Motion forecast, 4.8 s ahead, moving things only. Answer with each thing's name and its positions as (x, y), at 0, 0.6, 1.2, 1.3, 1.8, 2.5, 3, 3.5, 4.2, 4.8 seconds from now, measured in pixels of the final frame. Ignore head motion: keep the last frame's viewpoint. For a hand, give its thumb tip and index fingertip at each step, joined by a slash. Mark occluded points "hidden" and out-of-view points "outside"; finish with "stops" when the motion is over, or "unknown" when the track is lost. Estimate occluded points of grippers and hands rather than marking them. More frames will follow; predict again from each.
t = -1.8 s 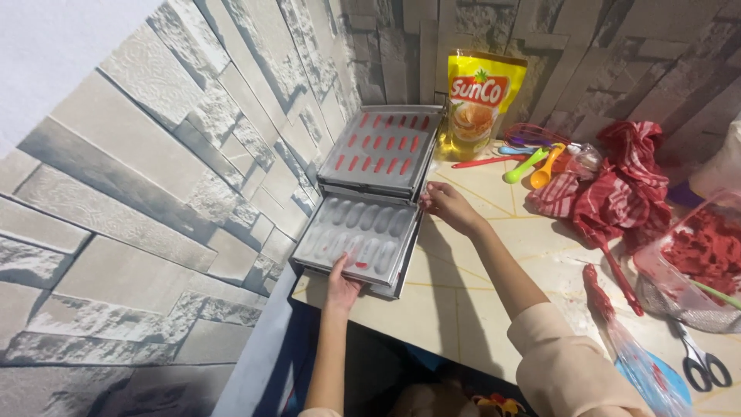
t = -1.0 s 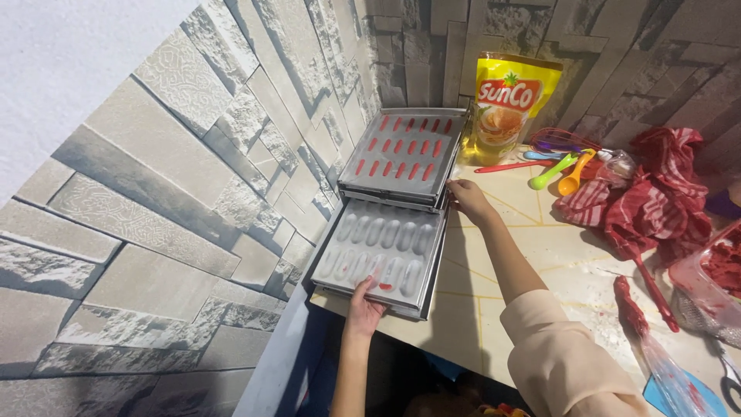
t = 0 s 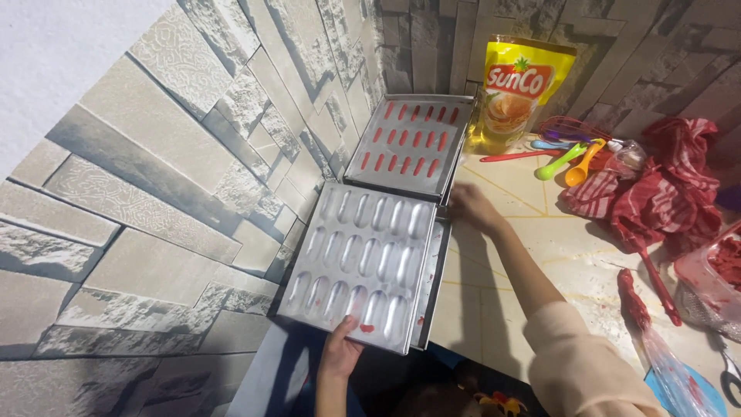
metal cookie mold tray with oval cavities: (360, 262) (363, 260) (433, 257) (474, 260) (511, 275) (528, 269) (530, 274) (518, 270) (524, 271) (527, 273)
flat metal baking tray with red smears: (431, 284) (453, 279) (388, 269) stops
red checkered cloth: (651, 191) (651, 191) (651, 191) (651, 191) (651, 191) (695, 164) (574, 196) (572, 195) (569, 194) (574, 204)
left hand: (352, 317)/(363, 307) (353, 315)/(363, 299) (433, 324)/(450, 326) (476, 330)/(488, 333) (512, 335)/(503, 330) (515, 346)/(523, 344) (495, 286)/(494, 271) (488, 283)/(501, 260) stops
right hand: (449, 190)/(442, 199) (428, 310)/(430, 301) (564, 325)/(552, 315) (651, 347)/(638, 337) (701, 216)/(704, 210) outside (483, 262)/(462, 220) (486, 173)/(501, 173) (485, 215)/(482, 190) (513, 268)/(501, 244)

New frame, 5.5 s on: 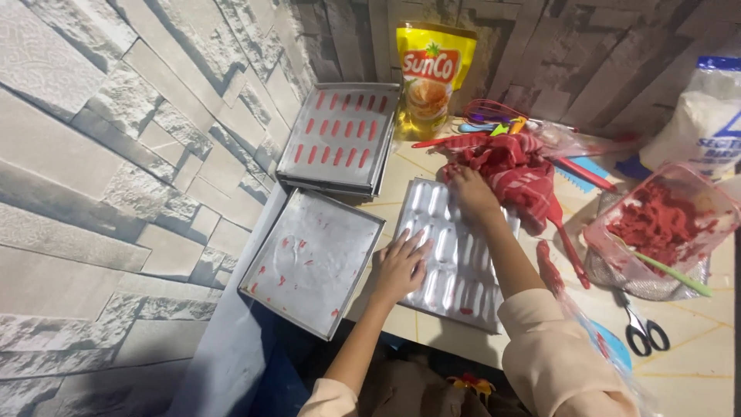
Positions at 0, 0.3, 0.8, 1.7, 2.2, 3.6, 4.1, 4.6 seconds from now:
red checkered cloth: (511, 177) (526, 171) (513, 183) (516, 170) (518, 180) (529, 174) (533, 167) (531, 190)
right hand: (449, 191)/(449, 170) (466, 185)/(467, 168) (454, 241)/(448, 224) (462, 197)/(459, 177) (456, 229)/(452, 211) (478, 207)/(478, 189) (509, 188)/(516, 168) (503, 266)/(484, 250)

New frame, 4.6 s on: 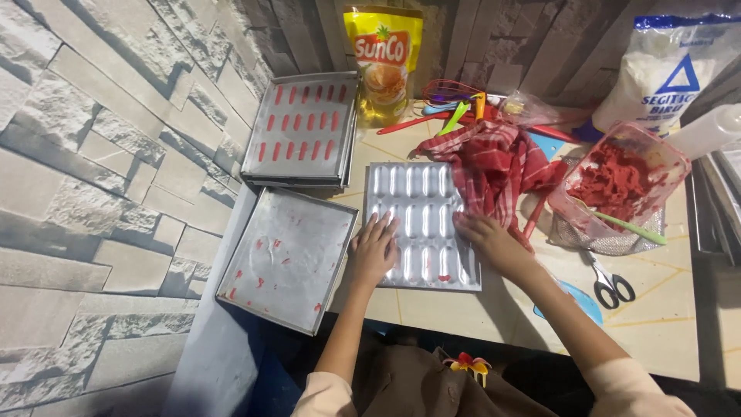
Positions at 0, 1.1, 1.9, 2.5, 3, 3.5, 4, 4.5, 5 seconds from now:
metal cookie mold tray with oval cavities: (421, 224) (422, 224) (423, 225) (419, 227) (434, 224) (434, 224) (437, 220) stops
red checkered cloth: (494, 166) (484, 184) (479, 187) (478, 182) (487, 181) (479, 186) (480, 187) (478, 183) (470, 184)
left hand: (393, 243)/(399, 220) (394, 242)/(402, 221) (395, 242)/(404, 222) (406, 297)/(373, 244) (409, 292)/(387, 238) (408, 291)/(384, 234) (409, 290)/(388, 234) stops
right hand: (475, 243)/(456, 229) (464, 259)/(445, 250) (461, 254)/(434, 240) (442, 229)/(423, 215) (457, 238)/(446, 231) (453, 259)/(429, 243) (459, 262)/(433, 241) (443, 237)/(423, 224) (427, 243)/(408, 223)

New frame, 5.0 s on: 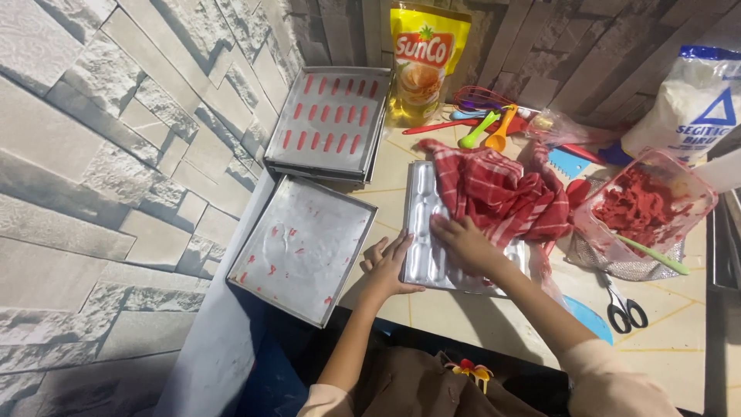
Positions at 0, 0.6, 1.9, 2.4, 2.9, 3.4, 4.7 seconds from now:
red checkered cloth: (497, 193) (495, 195) (489, 198) (487, 209) (487, 214) (486, 214) (508, 194)
left hand: (424, 292)/(411, 236) (426, 292)/(414, 237) (426, 289)/(410, 231) (422, 288)/(422, 239) (424, 287)/(423, 239) (423, 286)/(422, 240) (427, 274)/(419, 240)
right hand: (446, 248)/(430, 226) (447, 248)/(430, 242) (434, 250)/(418, 223) (443, 287)/(431, 277) (456, 290)/(438, 281) (463, 288)/(441, 278) (487, 247)/(471, 222)

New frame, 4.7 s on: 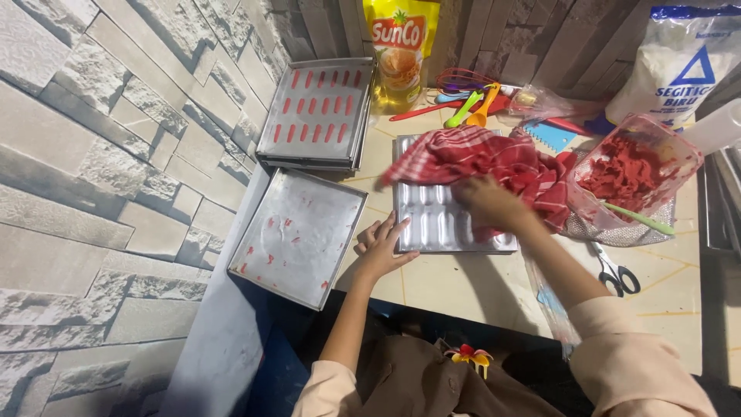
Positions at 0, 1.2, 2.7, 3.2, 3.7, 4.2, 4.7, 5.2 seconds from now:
red checkered cloth: (492, 171) (553, 139) (525, 175) (518, 182) (523, 182) (528, 173) stops
left hand: (416, 254)/(408, 222) (438, 255)/(425, 206) (443, 253)/(438, 205) (436, 255)/(435, 202) (443, 255)/(436, 204) (459, 255)/(454, 202) (459, 252)/(453, 201) (456, 258)/(448, 205)
right hand: (475, 224)/(458, 201) (479, 197)/(481, 184) (465, 238)/(455, 233) (456, 264)/(445, 252) (470, 258)/(460, 248) (470, 229)/(467, 223) (477, 252)/(473, 244) (530, 194)/(539, 172)

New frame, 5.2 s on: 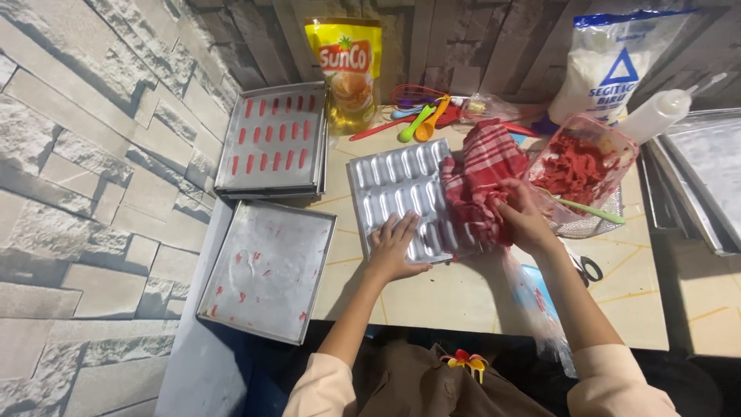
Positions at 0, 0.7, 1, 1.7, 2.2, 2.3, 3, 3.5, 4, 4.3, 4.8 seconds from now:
red checkered cloth: (486, 182) (484, 187) (491, 187) (499, 155) (508, 152) (529, 138) (501, 165) (505, 212) (466, 185) (477, 175) (510, 223)
right hand: (491, 199)/(496, 177) (457, 262)/(447, 254) (484, 263)/(472, 257) (534, 132)/(529, 90) (548, 131)/(552, 126) (577, 106)/(564, 98) (413, 154)/(426, 134) (435, 248)/(430, 226) (394, 193)/(391, 180) (411, 159)/(419, 145) (448, 241)/(453, 229)

